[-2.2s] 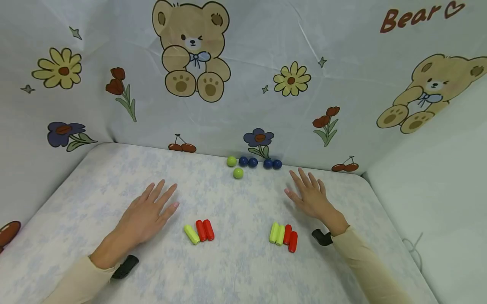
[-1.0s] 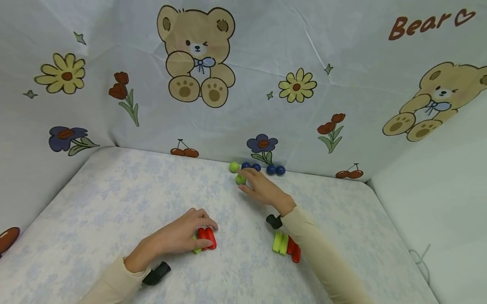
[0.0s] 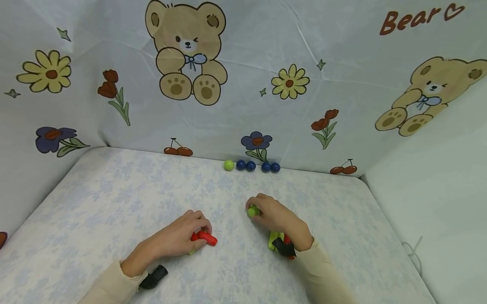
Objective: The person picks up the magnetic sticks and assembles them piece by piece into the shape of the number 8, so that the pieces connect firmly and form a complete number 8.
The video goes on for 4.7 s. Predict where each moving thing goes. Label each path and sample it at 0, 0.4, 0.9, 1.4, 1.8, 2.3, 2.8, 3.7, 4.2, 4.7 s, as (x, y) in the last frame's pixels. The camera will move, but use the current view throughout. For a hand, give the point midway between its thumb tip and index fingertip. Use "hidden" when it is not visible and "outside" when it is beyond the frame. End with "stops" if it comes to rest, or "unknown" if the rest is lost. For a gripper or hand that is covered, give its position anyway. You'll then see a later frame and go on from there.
green magnetic ball: (229, 165) (229, 165) (229, 165) (229, 165) (229, 165) (229, 165) (229, 165) (227, 170) (223, 170) (221, 189)
red magnetic stick: (208, 238) (210, 235) (221, 222) (235, 212) (239, 213) (244, 211) stops
left hand: (212, 241) (214, 237) (222, 226) (237, 216) (241, 216) (234, 199) (230, 170) (233, 173) (227, 173) (226, 194)

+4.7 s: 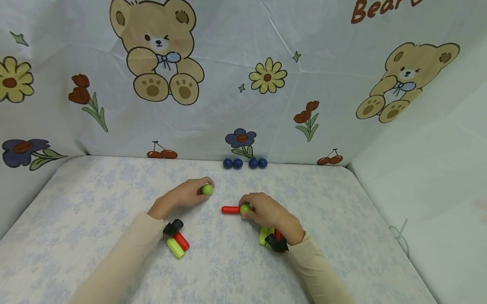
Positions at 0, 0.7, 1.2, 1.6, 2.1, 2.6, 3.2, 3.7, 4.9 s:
green magnetic ball: (207, 189) (214, 208) stops
left hand: (213, 194) (220, 214) (219, 215) (219, 216) (220, 213) (221, 212) (213, 208) (186, 237) (189, 243)

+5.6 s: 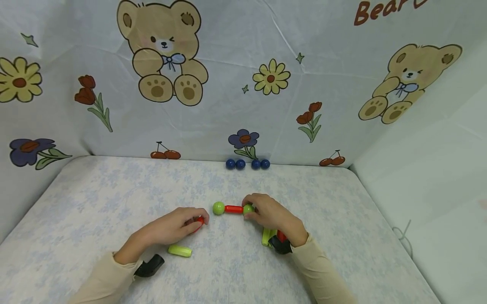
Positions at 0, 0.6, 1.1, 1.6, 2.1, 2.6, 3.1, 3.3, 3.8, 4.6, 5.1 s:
red magnetic stick: (199, 220) (208, 224) (211, 225) (214, 225) stops
blue magnetic ball: (265, 164) (265, 164) (265, 164) (265, 164) (265, 164) (265, 164) (265, 164) (264, 165) (265, 170) (255, 192) (239, 210)
left hand: (208, 225) (217, 230) (219, 230) stops
right hand: (246, 214) (246, 214) (244, 215) (244, 212) (251, 204) (260, 196) (264, 166) (261, 162) (265, 169) (254, 194) (235, 214)

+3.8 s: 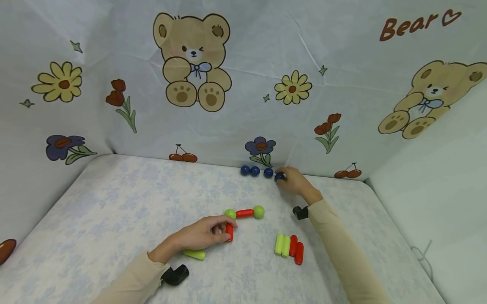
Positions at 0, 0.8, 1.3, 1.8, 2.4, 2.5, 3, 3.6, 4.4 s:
blue magnetic ball: (280, 177) (271, 199) (255, 216) (238, 238) (236, 243) (236, 244) (229, 247) stops
right hand: (280, 176) (270, 201) (251, 220) (234, 240) (231, 245) (231, 245) (230, 245) (240, 243) (275, 243)

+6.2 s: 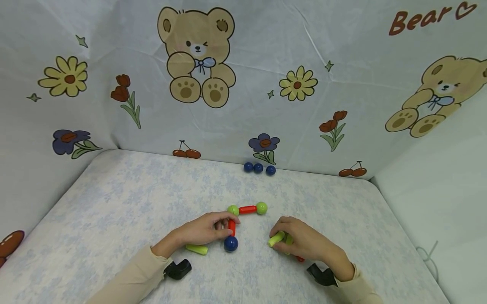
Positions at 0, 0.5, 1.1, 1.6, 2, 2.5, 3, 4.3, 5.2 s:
yellow-green magnetic stick: (277, 239) (275, 238) (268, 233) (253, 236) (246, 242) stops
right hand: (275, 244) (273, 242) (266, 236) (252, 238) (245, 244) (245, 245) (245, 245) (247, 248) (251, 243)

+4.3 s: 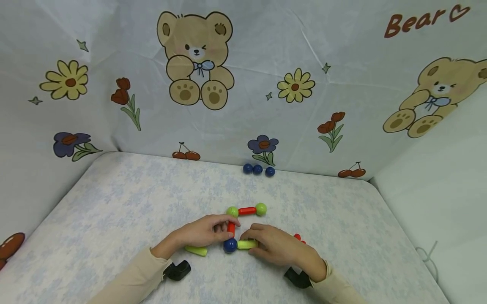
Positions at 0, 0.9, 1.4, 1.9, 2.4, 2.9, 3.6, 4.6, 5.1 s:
blue magnetic ball: (270, 171) (270, 171) (270, 171) (269, 172) (270, 172) (273, 181) (273, 208) (263, 237) (262, 238)
left hand: (239, 234) (239, 251) stops
right hand: (246, 248) (251, 243) (267, 207) (271, 173) (270, 172) (271, 183) (271, 211) (260, 244) (258, 244)

